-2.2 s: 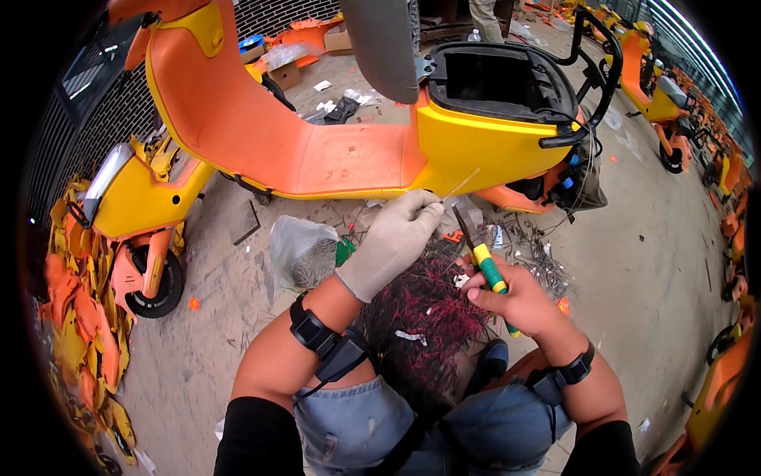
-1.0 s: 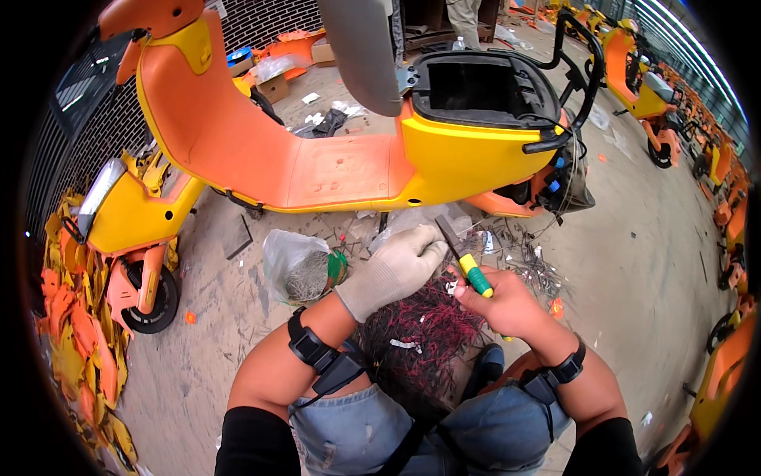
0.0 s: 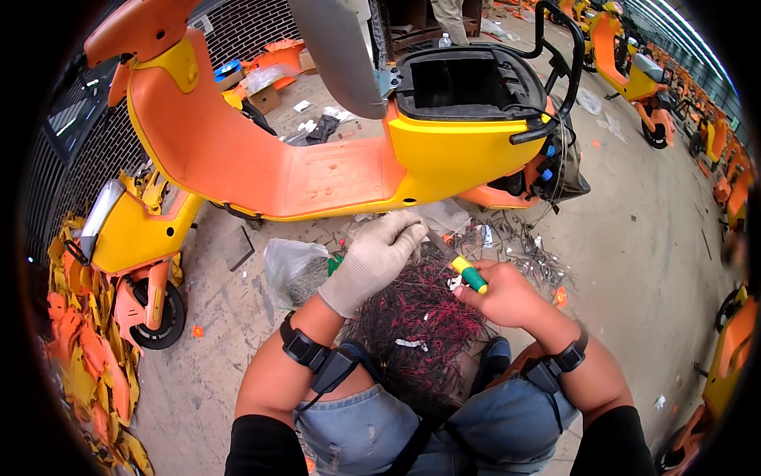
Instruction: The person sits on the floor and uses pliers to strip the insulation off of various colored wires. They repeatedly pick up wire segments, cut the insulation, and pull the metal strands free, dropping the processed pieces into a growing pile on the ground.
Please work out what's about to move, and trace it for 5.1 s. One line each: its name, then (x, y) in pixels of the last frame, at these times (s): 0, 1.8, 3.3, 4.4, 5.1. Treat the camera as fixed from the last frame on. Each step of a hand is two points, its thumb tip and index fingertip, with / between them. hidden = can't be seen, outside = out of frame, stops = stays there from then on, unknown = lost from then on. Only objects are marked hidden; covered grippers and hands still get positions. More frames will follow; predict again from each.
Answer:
green and yellow pliers: (460, 264) (447, 255) (459, 257) stops
small bunch of thin wire segments: (426, 231) (361, 225) (427, 221) (437, 237) (438, 240)
left hand: (422, 236)/(422, 234) (360, 233)/(365, 230) (424, 230)/(426, 236) (432, 239)/(432, 253) (432, 245)/(433, 258)
right hand: (458, 294)/(470, 290) (439, 287)/(451, 289) (452, 290)/(455, 291) (454, 287)/(455, 287) (461, 286)/(463, 289)

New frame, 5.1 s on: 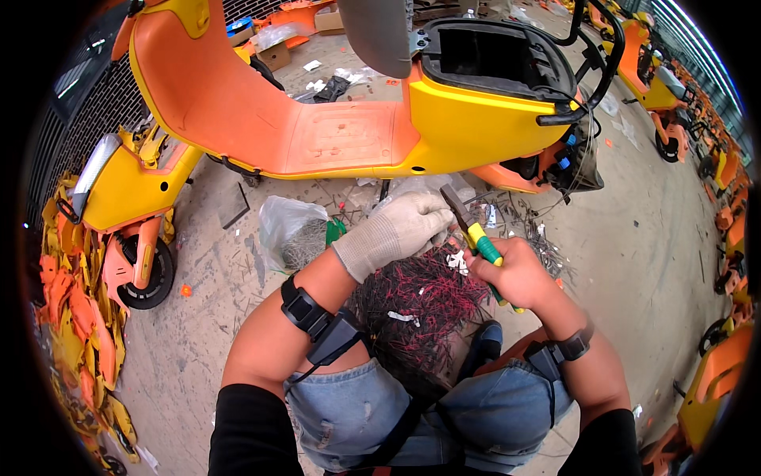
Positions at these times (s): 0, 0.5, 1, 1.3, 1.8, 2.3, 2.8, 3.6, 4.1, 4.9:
green and yellow pliers: (477, 234) (480, 228) (481, 232) (480, 231) (479, 230) (504, 209) (524, 196) (515, 200) (508, 211) (517, 191)
small bunch of thin wire segments: (453, 212) (455, 204) (454, 212) (457, 209) (456, 209) (465, 202) (490, 222) (487, 229) (479, 235) (480, 212)
left hand: (446, 215)/(445, 230) (449, 204)/(448, 208) (448, 208)/(453, 226) (450, 211)/(444, 217) (449, 215)/(444, 223) (458, 207)/(466, 215) (484, 230)/(497, 242) (489, 241)/(484, 253) (478, 246)/(468, 250) (476, 224)/(479, 236)
right hand: (472, 263)/(472, 267) (469, 262)/(468, 259) (471, 268)/(471, 265) (468, 258)/(471, 259) (473, 260)/(473, 258) (487, 213)/(477, 211) (501, 210)/(490, 211) (488, 209)/(490, 215) (476, 213)/(488, 214) (487, 204)/(487, 197)

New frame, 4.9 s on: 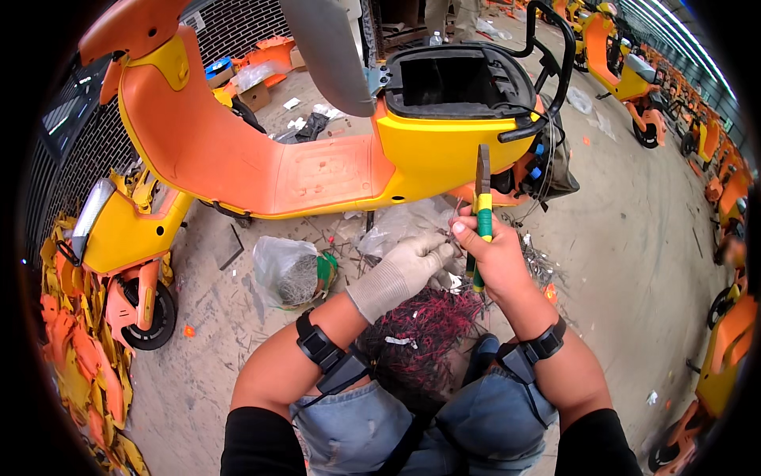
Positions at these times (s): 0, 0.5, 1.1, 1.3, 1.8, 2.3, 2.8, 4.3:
green and yellow pliers: (484, 209) (484, 210) (492, 207) (491, 211) (489, 212) (495, 217) (463, 248) (475, 253)
small bunch of thin wire segments: (452, 234) (457, 236) (464, 225) (467, 228) (466, 229) (440, 216) (435, 218) (441, 233)
left hand: (449, 246)/(455, 256) (454, 248)/(460, 255) (464, 240)/(470, 239) (465, 243)/(473, 241) (459, 239)/(462, 233) (434, 223)/(433, 218) (427, 224)/(427, 219) (432, 234)/(435, 238)
right hand: (456, 226)/(457, 219) (460, 222)/(459, 217) (471, 211)/(464, 208) (470, 216)/(463, 217) (464, 217)/(466, 221) (476, 232)/(472, 227) (453, 282)/(453, 281) (473, 282)/(462, 283)

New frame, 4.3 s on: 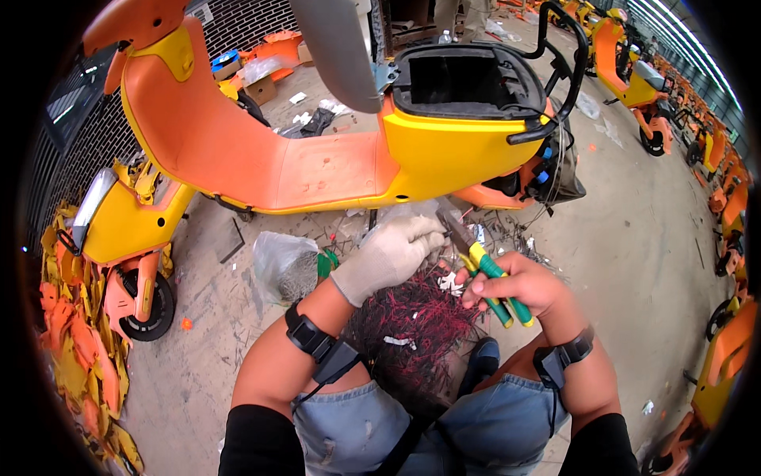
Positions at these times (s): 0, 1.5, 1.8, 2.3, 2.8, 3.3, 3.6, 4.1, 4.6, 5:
green and yellow pliers: (479, 258) (500, 225) (504, 221) (477, 231) (470, 235) (475, 236) (481, 232) (461, 229) stops
small bunch of thin wire segments: (446, 236) (458, 243) (394, 203) (456, 249) (459, 249) (431, 238) (360, 221) (270, 252) (270, 248) (329, 227)
left hand: (437, 237)/(439, 241) (450, 238)/(452, 263) (386, 196)/(399, 214) (455, 252)/(457, 260) (454, 252)/(455, 258) (426, 239)/(428, 245) (359, 221)/(361, 228) (270, 249)/(272, 252) (271, 243)/(271, 252) (322, 224)/(332, 232)
right hand: (476, 288)/(465, 289) (482, 261)/(479, 255) (488, 253)/(488, 249) (468, 254)/(468, 242) (467, 256)/(466, 242) (467, 261)/(470, 250) (473, 259)/(480, 253) (457, 257)/(463, 254) stops

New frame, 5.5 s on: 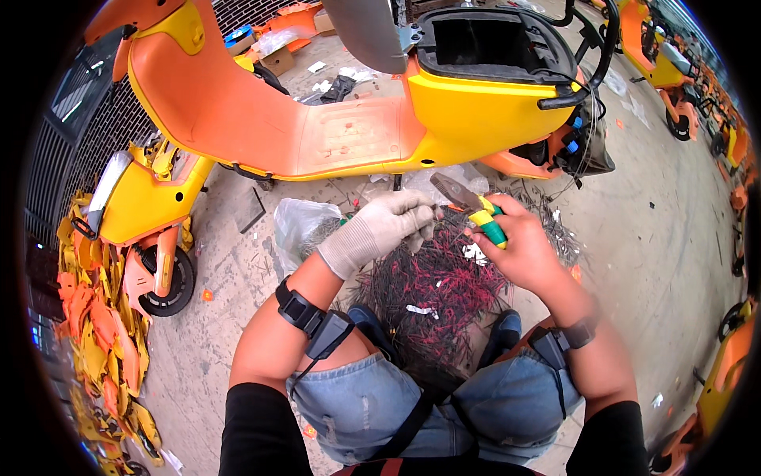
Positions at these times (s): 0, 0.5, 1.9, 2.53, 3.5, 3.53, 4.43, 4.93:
green and yellow pliers: (480, 213) (497, 198) (475, 227) (479, 233) (486, 243) (486, 240) (485, 212) (491, 208)
small bunch of thin wire segments: (438, 211) (427, 201) (447, 205) (451, 216) (449, 220) (449, 218) (466, 231) (469, 233)
left hand: (431, 212)/(438, 217) (421, 206)/(428, 202) (442, 215)/(436, 201) (446, 224)/(441, 212) (442, 223)/(446, 227) (442, 221)/(446, 225) (461, 229)/(462, 250) (464, 232)/(464, 254)
right hand: (478, 239)/(482, 225) (488, 228)/(494, 222) (467, 263)/(464, 262) (470, 268)/(474, 261) (484, 270)/(469, 264) (485, 265)/(470, 260) (477, 239)/(474, 227) (482, 242)/(479, 236)

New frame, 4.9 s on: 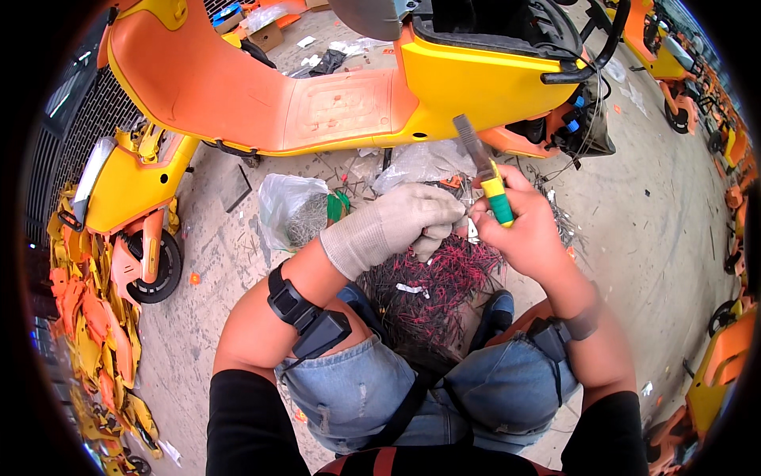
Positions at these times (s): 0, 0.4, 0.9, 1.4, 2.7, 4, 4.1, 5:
green and yellow pliers: (491, 183) (500, 185) (519, 178) (477, 190) (487, 169) (521, 165) (520, 161) (526, 161)
small bunch of thin wire segments: (466, 209) (466, 212) (387, 161) (460, 207) (277, 196) (483, 177) (482, 181) (486, 185)
left hand: (462, 208)/(461, 232) (456, 205)/(454, 231) (379, 153)/(387, 169) (456, 208)/(455, 216) (278, 189)/(280, 194) (475, 183)/(485, 192) (482, 189)/(491, 197) (486, 201)/(490, 190)
right hand: (480, 219)/(478, 213) (486, 223)/(485, 216) (504, 210)/(506, 205) (471, 218)/(473, 203) (481, 201)/(485, 200) (495, 175)/(486, 166) (489, 178)/(482, 171) (491, 186)/(487, 183)

